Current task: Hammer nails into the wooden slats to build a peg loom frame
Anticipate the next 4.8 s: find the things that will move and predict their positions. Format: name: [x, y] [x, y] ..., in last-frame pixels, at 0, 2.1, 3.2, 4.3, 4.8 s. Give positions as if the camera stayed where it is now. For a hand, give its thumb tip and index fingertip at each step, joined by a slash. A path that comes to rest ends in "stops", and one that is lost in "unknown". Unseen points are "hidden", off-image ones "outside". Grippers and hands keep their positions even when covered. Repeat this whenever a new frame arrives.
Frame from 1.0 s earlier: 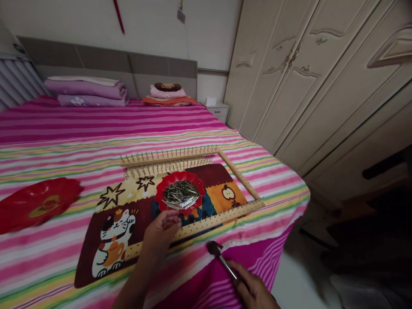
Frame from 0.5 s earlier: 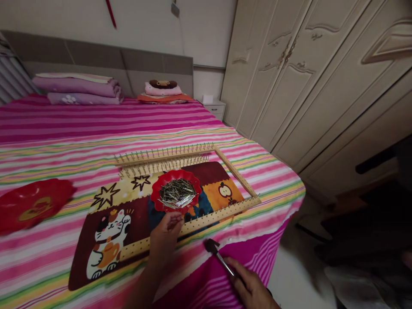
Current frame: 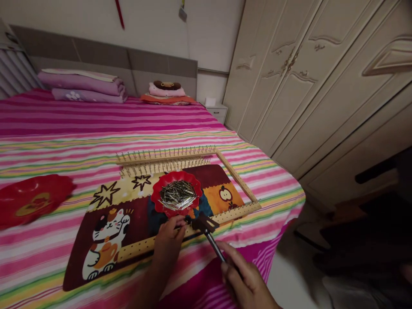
claw hammer: [216, 246] [224, 265] [225, 269] hidden hidden
steel nail: hidden [175, 210] [177, 227] [178, 227] hidden
left hand: [185, 225]/[184, 219] [169, 214]/[174, 212] [177, 226]/[177, 228] [174, 230]/[175, 229] [173, 205]/[175, 209]
right hand: [224, 263]/[214, 244] [232, 274]/[222, 261] [231, 278]/[223, 264] unknown

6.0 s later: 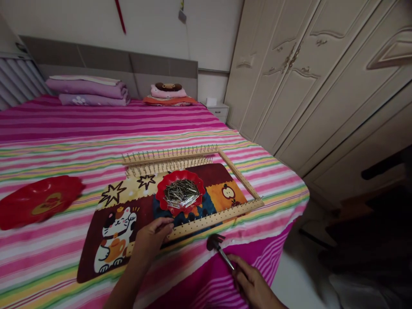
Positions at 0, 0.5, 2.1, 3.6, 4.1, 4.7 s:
steel nail: hidden hidden hidden hidden [169, 219] [165, 227]
left hand: [174, 224]/[173, 221] [169, 226]/[168, 226] [173, 229]/[175, 232] [172, 203]/[173, 205] [165, 225]/[168, 219] [166, 228]/[163, 227]

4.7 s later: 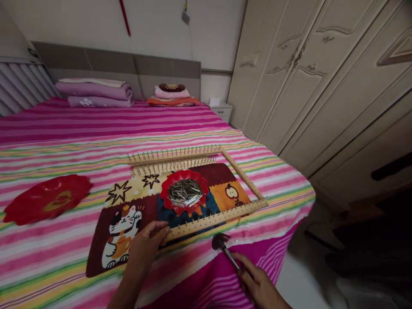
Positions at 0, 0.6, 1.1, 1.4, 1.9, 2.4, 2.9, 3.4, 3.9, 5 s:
claw hammer: [232, 259] [216, 256] [189, 247] [208, 255] [228, 263] [228, 263] [227, 263] [228, 262] [224, 267] [230, 264]
steel nail: hidden hidden hidden hidden hidden hidden [159, 216] [161, 229] [164, 232] hidden
left hand: [169, 226]/[166, 225] [170, 230]/[171, 232] [169, 231]/[171, 236] [166, 232]/[169, 229] [172, 199]/[169, 200] [167, 200]/[167, 202] [161, 221]/[159, 216] [162, 228]/[158, 227] [163, 233]/[163, 233] [155, 218]/[159, 216]
right hand: [237, 268]/[229, 254] [223, 267]/[214, 250] [193, 258]/[179, 235] unknown

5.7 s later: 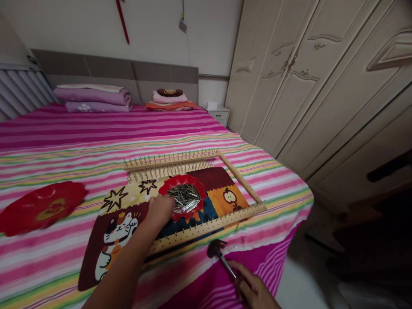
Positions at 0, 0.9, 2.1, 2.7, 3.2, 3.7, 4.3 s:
claw hammer: [229, 268] [229, 267] [229, 268] [229, 268] [229, 268] [229, 268] [185, 260]
steel nail: hidden [152, 237] [144, 242] [141, 249] [150, 242] [153, 240] [154, 244]
left hand: [171, 203]/[173, 209] [151, 238]/[152, 236] [141, 241]/[140, 237] [136, 255]/[138, 257] [151, 244]/[146, 245] [152, 241]/[151, 244] [150, 245]/[152, 246]
right hand: [234, 276]/[225, 262] [236, 275]/[229, 260] [236, 276]/[229, 261] [235, 276]/[229, 261] [235, 276]/[229, 261] [235, 274]/[229, 261] [192, 276]/[182, 254]

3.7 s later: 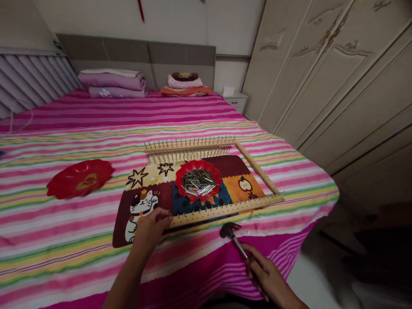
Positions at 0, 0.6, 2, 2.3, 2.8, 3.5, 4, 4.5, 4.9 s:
claw hammer: [241, 249] [204, 234] hidden [242, 255] stops
wooden slat with holes and nails: [220, 211] [220, 211] [220, 208] [227, 205] stops
steel nail: hidden hidden hidden hidden hidden [188, 181] [170, 213] [160, 214] hidden
left hand: [171, 217]/[170, 219] [170, 220]/[171, 221] [175, 221]/[174, 214] [177, 220]/[177, 210] [188, 189]/[190, 191] [186, 184]/[187, 183] [167, 217]/[167, 212] [163, 217]/[160, 213] [164, 242]/[167, 240]
right hand: [247, 254]/[240, 243] [211, 248]/[200, 230] unknown

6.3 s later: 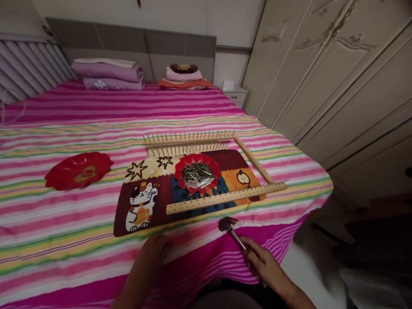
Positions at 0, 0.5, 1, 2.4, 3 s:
claw hammer: [239, 241] [239, 241] [238, 241] [209, 227] [240, 242]
steel nail: hidden [171, 203] [174, 203] [183, 203] hidden
left hand: [167, 244]/[170, 249] [170, 204]/[169, 204] [173, 201]/[172, 202] [178, 205]/[180, 205] [189, 182]/[191, 185]
right hand: [244, 247]/[237, 237] [244, 247]/[236, 237] [244, 247]/[236, 237] [217, 237]/[204, 219] [247, 250]/[237, 238]

